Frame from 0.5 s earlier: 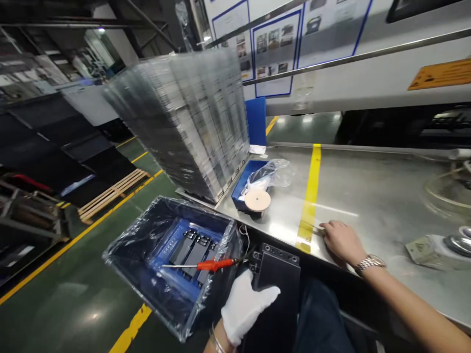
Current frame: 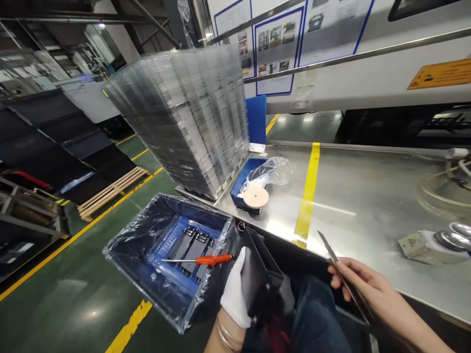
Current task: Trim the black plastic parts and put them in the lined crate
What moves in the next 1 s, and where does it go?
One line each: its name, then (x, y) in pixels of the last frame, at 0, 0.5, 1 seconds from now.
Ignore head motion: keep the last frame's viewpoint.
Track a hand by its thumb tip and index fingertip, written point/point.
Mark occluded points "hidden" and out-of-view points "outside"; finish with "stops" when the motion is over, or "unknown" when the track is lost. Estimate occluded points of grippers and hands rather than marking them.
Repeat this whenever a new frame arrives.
black plastic part: (259, 275) (257, 278) (246, 281)
metal utility knife: (344, 277) (292, 288) (301, 331)
left hand: (249, 249)/(263, 256) (248, 258)/(259, 259) (228, 255)/(242, 253)
right hand: (334, 261)/(327, 275) (303, 296)/(289, 285) (311, 334)/outside

